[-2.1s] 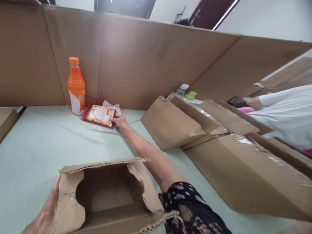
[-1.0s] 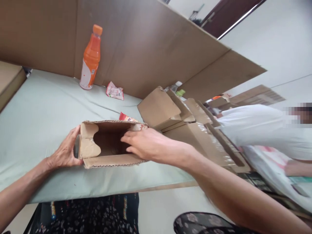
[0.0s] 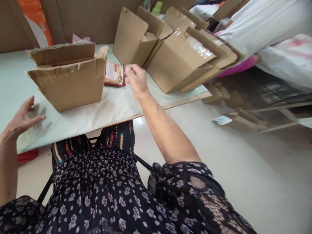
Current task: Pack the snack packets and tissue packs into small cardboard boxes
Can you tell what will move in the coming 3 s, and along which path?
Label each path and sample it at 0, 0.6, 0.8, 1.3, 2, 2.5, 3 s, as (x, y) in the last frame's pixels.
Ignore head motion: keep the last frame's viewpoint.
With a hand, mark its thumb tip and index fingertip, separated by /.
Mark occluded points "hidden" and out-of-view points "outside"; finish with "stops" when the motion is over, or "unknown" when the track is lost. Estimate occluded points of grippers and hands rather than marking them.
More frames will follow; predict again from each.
small cardboard box: (71, 79) (71, 79) (71, 79) (71, 79) (69, 83) (65, 81) (68, 85)
red snack packet: (115, 75) (115, 75) (115, 75) (115, 75) (115, 75) (115, 75) (114, 85)
left hand: (48, 115)/(33, 97) (35, 115)/(30, 111) (33, 115)/(28, 113) (26, 113)/(23, 113) (67, 64)/(60, 84) (45, 86)/(46, 88) unknown
right hand: (122, 68)/(119, 71) (115, 98)/(111, 99) (115, 99)/(111, 99) (113, 102)/(109, 101) (113, 104)/(110, 103) (114, 101)/(111, 101) (101, 65)/(103, 64)

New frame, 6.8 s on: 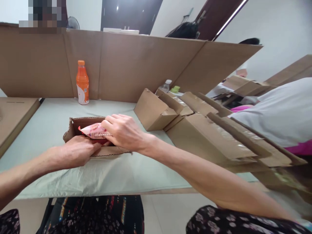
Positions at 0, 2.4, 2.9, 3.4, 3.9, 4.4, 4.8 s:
small cardboard box: (97, 140) (94, 136) (89, 136) (116, 138) (181, 136) (176, 132) (176, 132)
small pink and white packet: (96, 131) (100, 125) hidden hidden hidden hidden hidden
left hand: (94, 149)/(103, 152) (77, 134)/(63, 114) unknown
right hand: (105, 131)/(103, 130) (122, 122)/(124, 108) (109, 147)/(109, 125) (138, 153)/(139, 132) (191, 146)/(220, 138) (191, 174)/(183, 164) (137, 160)/(137, 151)

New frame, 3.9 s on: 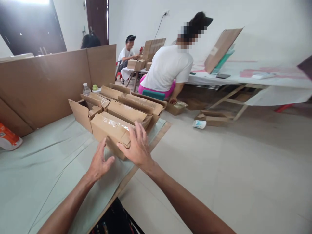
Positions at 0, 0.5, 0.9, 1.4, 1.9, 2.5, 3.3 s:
left hand: (113, 156)/(106, 138) (76, 175)/(79, 166) (39, 193)/(41, 185) (46, 195)/(46, 185) (58, 219)/(56, 201) (65, 226)/(62, 206) outside/(72, 213)
right hand: (118, 141)/(127, 125) (128, 165)/(122, 160) (96, 180)/(93, 169) (102, 182)/(98, 172) (104, 189)/(99, 177) (102, 187)/(98, 176) (104, 186)/(99, 178)

